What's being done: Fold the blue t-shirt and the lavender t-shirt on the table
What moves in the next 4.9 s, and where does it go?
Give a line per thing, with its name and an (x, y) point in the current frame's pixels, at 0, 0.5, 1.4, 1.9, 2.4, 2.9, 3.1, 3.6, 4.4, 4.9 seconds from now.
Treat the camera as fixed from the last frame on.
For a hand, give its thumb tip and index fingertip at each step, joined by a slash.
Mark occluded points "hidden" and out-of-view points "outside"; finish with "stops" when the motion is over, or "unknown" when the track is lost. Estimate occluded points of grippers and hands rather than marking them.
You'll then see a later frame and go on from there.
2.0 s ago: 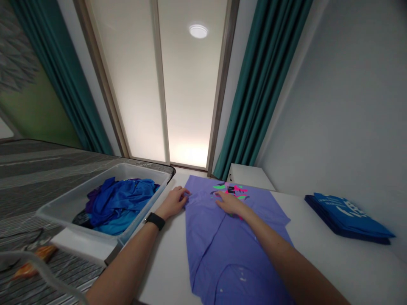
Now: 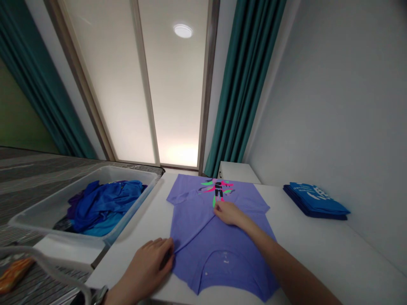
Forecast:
lavender t-shirt: (219, 229) (219, 228) (220, 226) (219, 225) (218, 225) (219, 225) (219, 224) (219, 226) (219, 226) (221, 221)
left hand: (169, 256)/(171, 260) (168, 257)/(169, 261) (170, 193)/(174, 190) (173, 197)/(175, 196) (171, 197)/(174, 196) (170, 198)/(173, 197) (170, 195)/(173, 192) (185, 216)/(184, 201) (175, 222)/(175, 205) (181, 242)/(188, 215)
right hand: (215, 211)/(215, 212) (220, 209)/(219, 209) (203, 193)/(199, 192) (195, 190)/(194, 192) (195, 190)/(192, 184) (197, 192)/(194, 185) (197, 192)/(195, 186) (191, 207)/(192, 195) (191, 209)/(193, 195) unknown

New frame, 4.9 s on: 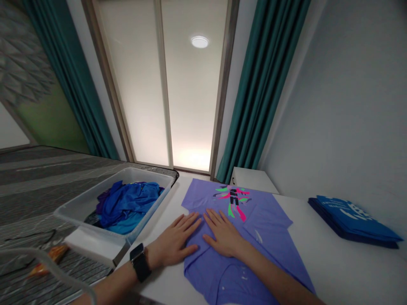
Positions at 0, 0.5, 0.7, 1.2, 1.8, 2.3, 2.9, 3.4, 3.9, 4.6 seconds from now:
lavender t-shirt: (238, 231) (238, 233) (238, 233) (238, 232) (234, 236) (235, 237) (235, 236) (235, 234) (236, 237) (236, 239)
left hand: (197, 249)/(204, 222) (188, 273)/(200, 233) (186, 278)/(200, 234) (197, 233)/(201, 212) (202, 223)/(201, 206) (202, 226)/(200, 207) (194, 225)/(193, 206) (192, 221)/(193, 206) (192, 222)/(195, 207) (189, 271)/(186, 265)

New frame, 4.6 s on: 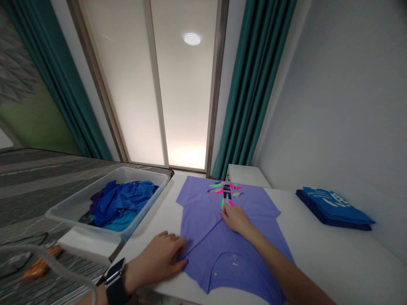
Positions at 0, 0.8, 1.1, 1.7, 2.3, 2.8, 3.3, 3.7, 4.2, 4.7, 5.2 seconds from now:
left hand: (184, 262)/(180, 257) (176, 257)/(177, 261) (173, 260)/(176, 263) (201, 235)/(203, 215) (187, 246)/(193, 221) (193, 257)/(199, 225) (187, 238)/(192, 215) (196, 216)/(195, 201) (195, 217)/(195, 202) (194, 216)/(194, 201) (215, 249)/(217, 225)
right hand: (223, 212)/(223, 214) (223, 212)/(224, 214) (224, 215)/(224, 215) (202, 218)/(203, 204) (201, 221)/(203, 205) unknown

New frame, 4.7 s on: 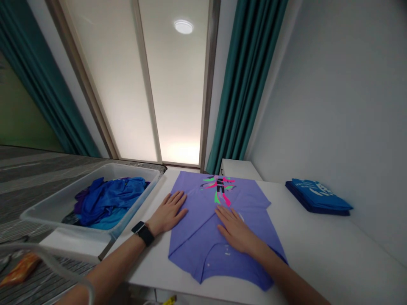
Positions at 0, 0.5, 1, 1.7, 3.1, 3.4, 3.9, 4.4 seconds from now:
lavender t-shirt: (220, 221) (221, 222) (221, 220) (221, 222) (221, 226) (221, 232) (219, 228) (218, 218)
left hand: (187, 211)/(187, 196) (207, 242)/(210, 219) (205, 250)/(212, 224) unknown
right hand: (218, 226)/(214, 212) (224, 245)/(223, 223) (228, 240)/(224, 218) (234, 252)/(228, 228) (236, 247)/(231, 224) (238, 262)/(232, 234) (233, 211)/(231, 198) (240, 195)/(241, 188)

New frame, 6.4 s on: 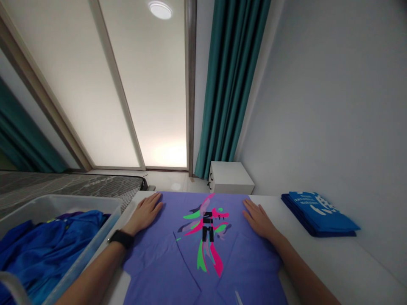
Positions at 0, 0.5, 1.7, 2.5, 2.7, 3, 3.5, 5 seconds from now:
lavender t-shirt: (205, 251) (205, 261) (207, 263) (207, 247) (207, 246) (207, 247) (206, 249) (206, 256)
left hand: (161, 204)/(162, 195) (185, 250)/(190, 225) (166, 215)/(170, 205) (158, 193)/(160, 194) (157, 192)/(158, 194) (158, 191)/(158, 194) (169, 198)/(168, 202) (168, 213)/(165, 215)
right hand: (244, 212)/(243, 202) (219, 251)/(217, 228) (224, 247)/(221, 229) (223, 226)/(220, 216) stops

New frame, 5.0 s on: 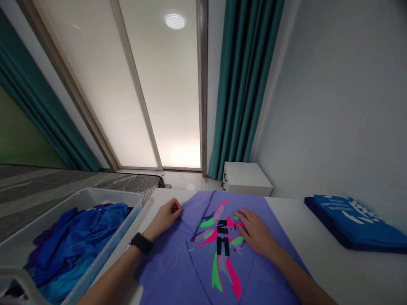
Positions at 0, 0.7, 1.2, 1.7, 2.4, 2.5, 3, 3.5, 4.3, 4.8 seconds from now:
lavender t-shirt: (219, 253) (222, 252) (221, 247) (220, 246) (222, 249) (221, 249) (221, 249) (220, 242) (219, 244) (219, 247)
left hand: (183, 208)/(180, 211) (212, 220)/(212, 223) (210, 220)/(211, 222) (211, 220)/(211, 222) (211, 220)/(211, 222) (211, 220)/(212, 223) (210, 222)/(210, 223) (175, 175)/(180, 168) (173, 182)/(173, 180) (176, 190)/(174, 194)
right hand: (238, 224)/(233, 214) (239, 224)/(233, 214) (262, 200)/(256, 194) (262, 194)/(260, 196) (263, 215)/(256, 217) (271, 212)/(262, 211) (258, 210)/(258, 211) (276, 183)/(273, 178) (271, 190)/(272, 188) (268, 206)/(268, 205)

